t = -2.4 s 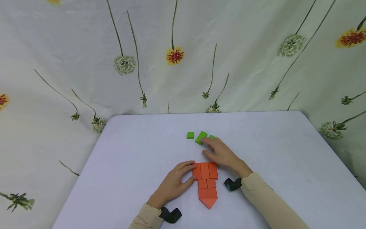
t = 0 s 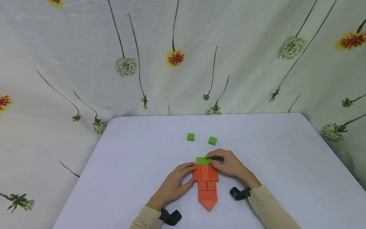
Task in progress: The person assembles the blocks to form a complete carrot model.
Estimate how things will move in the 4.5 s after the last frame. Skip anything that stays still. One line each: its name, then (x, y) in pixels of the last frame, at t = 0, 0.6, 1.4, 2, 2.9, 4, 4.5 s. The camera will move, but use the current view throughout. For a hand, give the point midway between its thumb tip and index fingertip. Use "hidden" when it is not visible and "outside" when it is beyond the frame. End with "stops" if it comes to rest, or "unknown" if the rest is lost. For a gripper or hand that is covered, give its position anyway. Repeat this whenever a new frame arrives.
small green cube: (213, 141) (213, 141) (212, 141) (212, 141) (212, 150) (213, 154) (213, 154)
right hand: (201, 161) (202, 154) (207, 141) (206, 142) (207, 151) (207, 172) (208, 174)

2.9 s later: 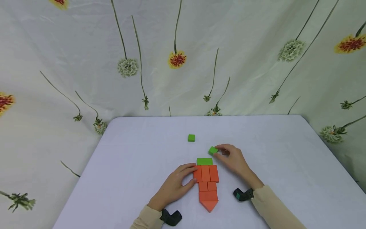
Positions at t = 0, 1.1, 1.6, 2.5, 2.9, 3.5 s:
small green cube: (192, 138) (192, 138) (192, 138) (193, 138) (193, 146) hidden
right hand: (207, 152) (208, 173) stops

